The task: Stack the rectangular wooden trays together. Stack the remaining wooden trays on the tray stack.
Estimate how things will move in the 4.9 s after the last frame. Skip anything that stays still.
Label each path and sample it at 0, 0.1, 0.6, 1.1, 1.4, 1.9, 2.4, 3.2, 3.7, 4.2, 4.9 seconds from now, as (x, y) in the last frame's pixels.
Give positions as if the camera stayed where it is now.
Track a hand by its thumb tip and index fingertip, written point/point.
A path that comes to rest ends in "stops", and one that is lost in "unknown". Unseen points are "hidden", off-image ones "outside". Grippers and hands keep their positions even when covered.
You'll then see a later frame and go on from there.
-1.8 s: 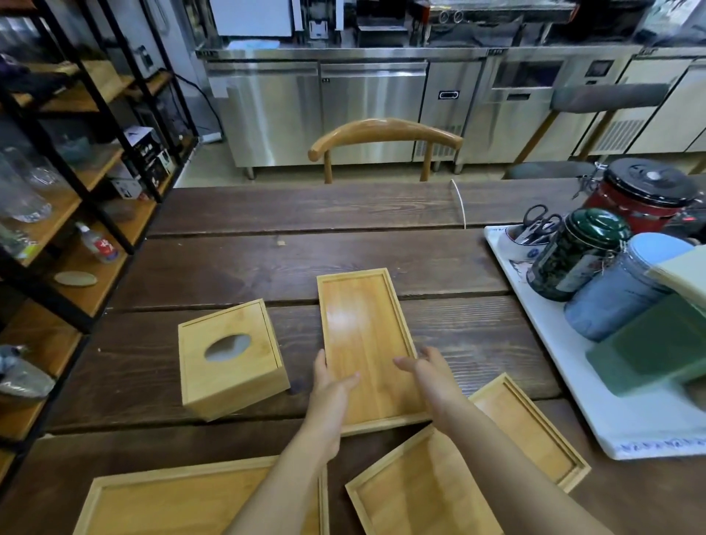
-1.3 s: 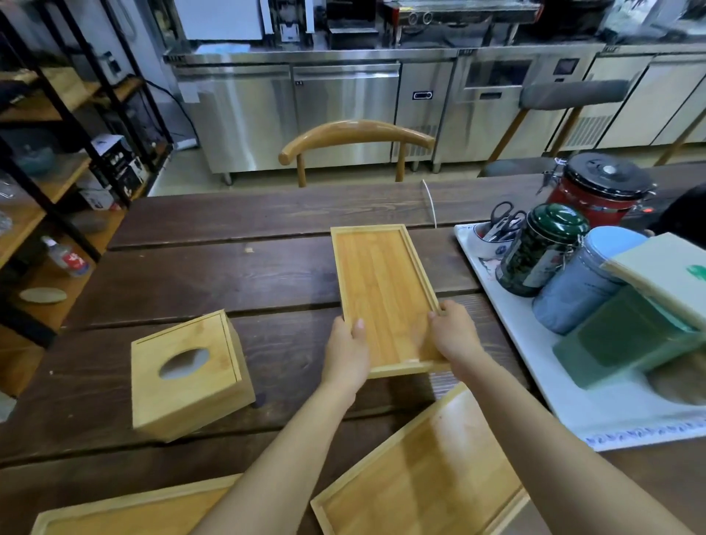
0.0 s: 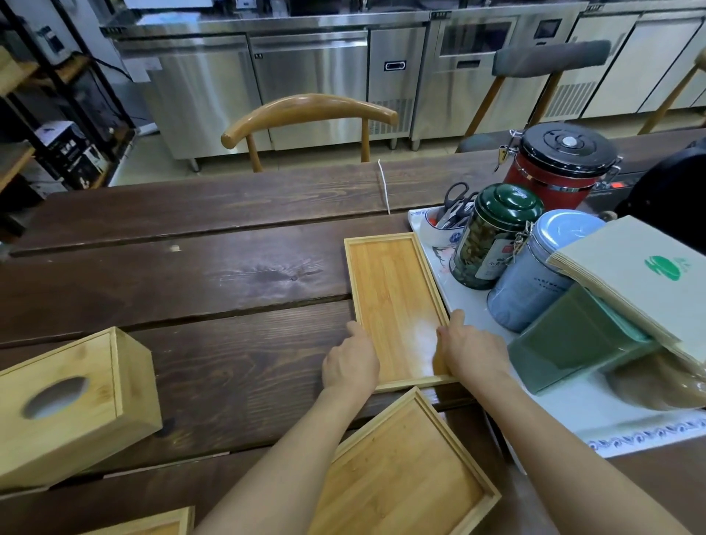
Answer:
rectangular wooden tray: (397, 307) (397, 309) (408, 327) (408, 327) (408, 327) hidden hidden hidden hidden hidden hidden
rectangular wooden tray: (392, 485) (392, 485) (363, 503) (353, 496) (345, 447) (388, 344) (403, 312) (402, 304) (395, 318) stops
rectangular wooden tray: (152, 525) (152, 525) (152, 525) (152, 525) (152, 525) (152, 525) (152, 525) (152, 525) (152, 525) (164, 522) (170, 502)
left hand: (364, 336)/(357, 335) (368, 335)/(359, 337) (385, 419)/(361, 410) (360, 423)/(352, 428) (304, 381)/(305, 409) (342, 328)/(328, 308) (365, 348)/(359, 311) (326, 349)/(323, 333) outside outside outside
right hand: (441, 323)/(454, 329) (446, 326)/(455, 329) (419, 401)/(444, 407) (424, 420)/(442, 428) (415, 376)/(435, 342) (437, 351)/(444, 386) (437, 300)/(442, 325) (418, 304)/(426, 295) (155, 482)/(169, 434) (158, 515)/(158, 491) (187, 515)/(190, 527)

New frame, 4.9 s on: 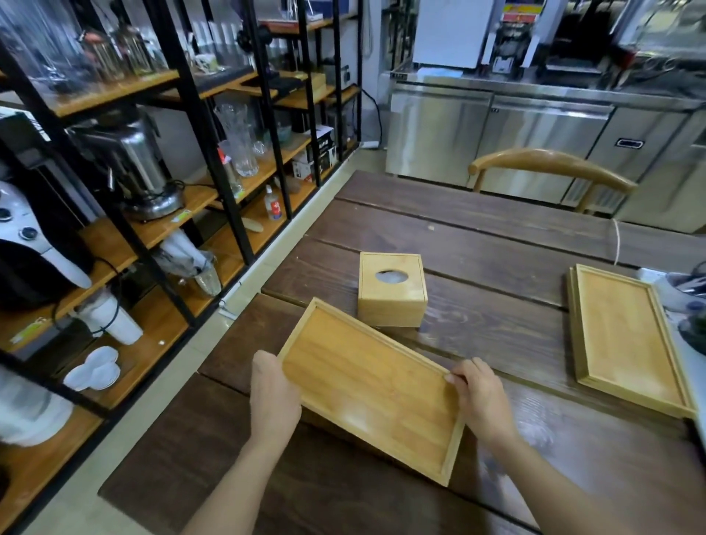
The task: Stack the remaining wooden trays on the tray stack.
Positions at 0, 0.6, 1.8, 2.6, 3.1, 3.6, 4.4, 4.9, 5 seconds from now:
rectangular wooden tray: (370, 386) (496, 323) (639, 322) (636, 326) (633, 326) (631, 325) (643, 323) (635, 326) (635, 326)
left hand: (296, 363)/(286, 362) (476, 353)/(445, 316) (598, 331)/(596, 307) (610, 298)/(590, 290) (610, 291)/(578, 280) (599, 329)/(580, 306) (636, 388)/(626, 365) (610, 387)/(614, 374) (609, 387)/(613, 373)
right hand: (449, 374)/(450, 382) (549, 360)/(539, 384) (692, 362)/(683, 385) (665, 317)/(672, 310) (660, 308)/(658, 297) (672, 351)/(675, 326) (658, 400)/(672, 383) (662, 407)/(676, 396) (663, 408)/(682, 397)

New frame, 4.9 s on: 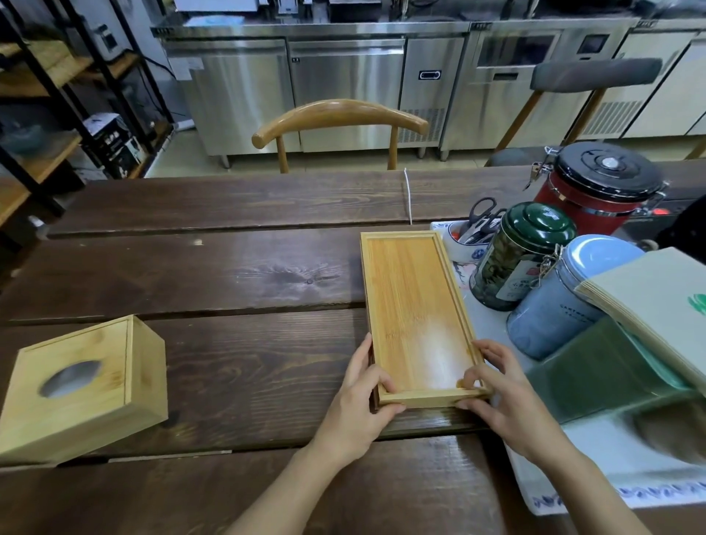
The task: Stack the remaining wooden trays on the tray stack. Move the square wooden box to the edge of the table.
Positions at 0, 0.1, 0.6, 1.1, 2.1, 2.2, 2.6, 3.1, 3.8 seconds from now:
square wooden tissue box: (82, 387) (82, 387) (82, 387) (82, 387) (82, 387) (81, 391) (73, 403) outside outside
left hand: (404, 406)/(397, 397) (403, 406)/(397, 397) (400, 405)/(394, 395) (395, 406)/(394, 398) (43, 407)/outside (42, 410)/(9, 399) (26, 419)/(34, 391) outside outside
right hand: (458, 403)/(463, 394) (460, 404)/(467, 396) (460, 405)/(474, 390) (462, 407)/(472, 390) (135, 377)/(196, 319) (106, 380)/(178, 328) (72, 396)/(172, 325) outside outside

